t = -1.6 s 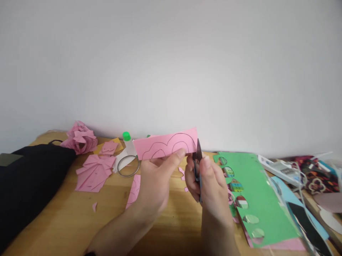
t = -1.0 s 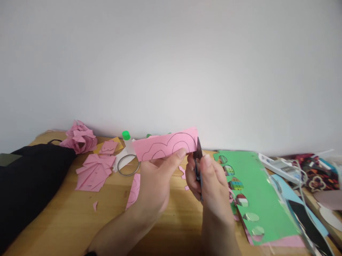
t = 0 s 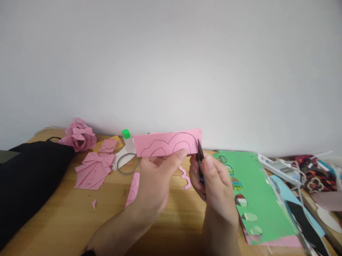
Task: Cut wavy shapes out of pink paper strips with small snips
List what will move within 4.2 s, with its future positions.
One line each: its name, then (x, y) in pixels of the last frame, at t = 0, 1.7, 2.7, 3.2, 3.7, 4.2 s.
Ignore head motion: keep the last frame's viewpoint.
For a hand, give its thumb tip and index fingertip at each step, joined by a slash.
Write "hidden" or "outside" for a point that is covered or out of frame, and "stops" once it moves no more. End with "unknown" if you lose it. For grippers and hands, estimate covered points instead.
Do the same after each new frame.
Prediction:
left hand: (186, 147)/(184, 156) (182, 144)/(177, 162) (184, 147)/(183, 157) (184, 148)/(184, 154) (186, 149)/(181, 168) (188, 150)/(179, 171)
right hand: (204, 155)/(199, 178) (205, 155)/(201, 179) (205, 158)/(199, 181) (203, 156)/(201, 181) (203, 159)/(202, 182) (204, 161)/(202, 184)

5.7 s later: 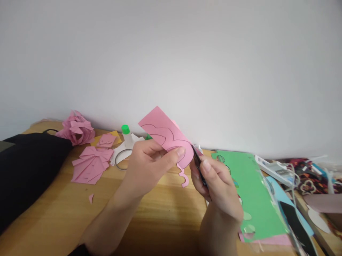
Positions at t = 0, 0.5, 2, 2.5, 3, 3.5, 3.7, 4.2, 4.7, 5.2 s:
pink paper strip with drawn wavy outlines: (168, 136) (174, 132) (177, 134) (180, 135) (181, 137) (183, 138) (184, 139) (186, 141) (187, 143) (188, 145)
left hand: (184, 151)/(184, 161) (181, 144)/(168, 166) (180, 144)/(176, 161) (181, 144)/(168, 166) unknown
right hand: (203, 159)/(201, 183) (202, 157)/(199, 179) (202, 159)/(201, 182) (201, 161)/(200, 184) (201, 160)/(203, 184) (201, 161)/(203, 185) (201, 163)/(204, 186) (200, 162)/(204, 186) (201, 163)/(206, 186) (200, 164)/(207, 189)

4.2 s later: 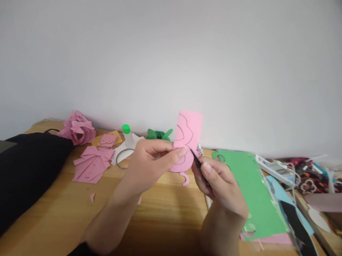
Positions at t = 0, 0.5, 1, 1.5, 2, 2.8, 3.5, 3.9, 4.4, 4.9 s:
pink paper strip with drawn wavy outlines: (186, 141) (187, 142) (188, 144) (189, 145) (189, 147) (188, 150) (183, 153) (176, 143) (191, 149) (197, 154)
small black scissors: (199, 166) (199, 165) (200, 166) (199, 166) (199, 167) (198, 170) (196, 172) (197, 169) (204, 181) (205, 177)
right hand: (201, 161)/(205, 185) (201, 162)/(206, 185) (201, 163)/(207, 187) (202, 163)/(207, 186) (201, 164)/(207, 188) (199, 167)/(208, 189) (196, 169)/(208, 190) (201, 167)/(206, 190) (205, 162)/(196, 190) (200, 159)/(193, 183)

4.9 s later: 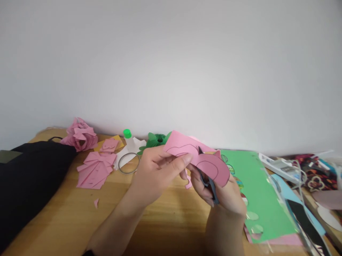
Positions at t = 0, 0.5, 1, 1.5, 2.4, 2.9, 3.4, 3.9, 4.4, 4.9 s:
small black scissors: (207, 178) (206, 172) (204, 171) (204, 169) (204, 171) (205, 174) (206, 177) (202, 161) (201, 159) (201, 158)
left hand: (191, 155)/(196, 172) (188, 151)/(190, 173) (189, 150)/(188, 174) (190, 150)/(191, 171) (187, 151)/(188, 175) (187, 150)/(187, 176) (188, 152)/(186, 177) (188, 154)/(185, 177) stops
right hand: (201, 161)/(195, 185) (204, 160)/(195, 179) (206, 161)/(196, 178) (205, 158)/(198, 178) (205, 161)/(198, 180) (206, 159)/(201, 185) (206, 163)/(208, 191) (201, 165)/(210, 193) (205, 162)/(201, 182) (203, 164)/(195, 182)

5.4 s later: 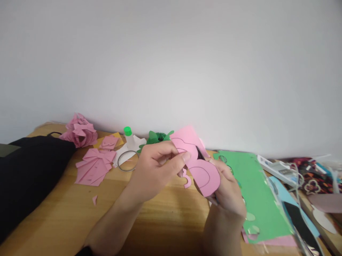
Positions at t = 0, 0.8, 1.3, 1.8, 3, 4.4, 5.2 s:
pink paper strip with drawn wavy outlines: (195, 161) (195, 162) (193, 162) (190, 162) (185, 163) stops
small black scissors: (203, 159) (205, 163) (205, 165) (204, 167) stops
left hand: (188, 154)/(183, 174) (187, 153)/(185, 171) (187, 153)/(187, 168) (185, 150)/(183, 167) (181, 149)/(173, 168) (182, 151)/(177, 167) (183, 150)/(178, 167)

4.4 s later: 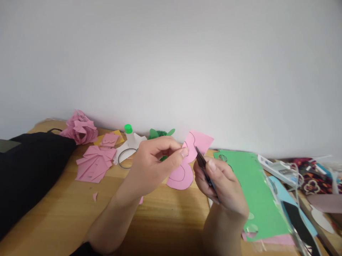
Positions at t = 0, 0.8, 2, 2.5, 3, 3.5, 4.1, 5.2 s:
pink paper strip with drawn wavy outlines: (186, 161) (187, 163) (187, 166) (186, 176) (190, 177) (192, 175) (193, 178) (205, 178)
small black scissors: (203, 166) (203, 166) (203, 165) (200, 169) (202, 169) (203, 167) (202, 166) (203, 157)
left hand: (184, 149)/(179, 166) (184, 149)/(180, 166) (184, 152)/(177, 167) (185, 150)/(176, 170) (187, 153)/(178, 173) (187, 151)/(173, 170) (189, 149)/(180, 171) (194, 151)/(185, 171)
right hand: (207, 161)/(211, 184) (208, 160)/(210, 183) (206, 161)/(210, 185) (203, 164)/(208, 188) (204, 160)/(208, 188) (203, 159)/(208, 185) (203, 159)/(204, 184) (208, 156)/(200, 174)

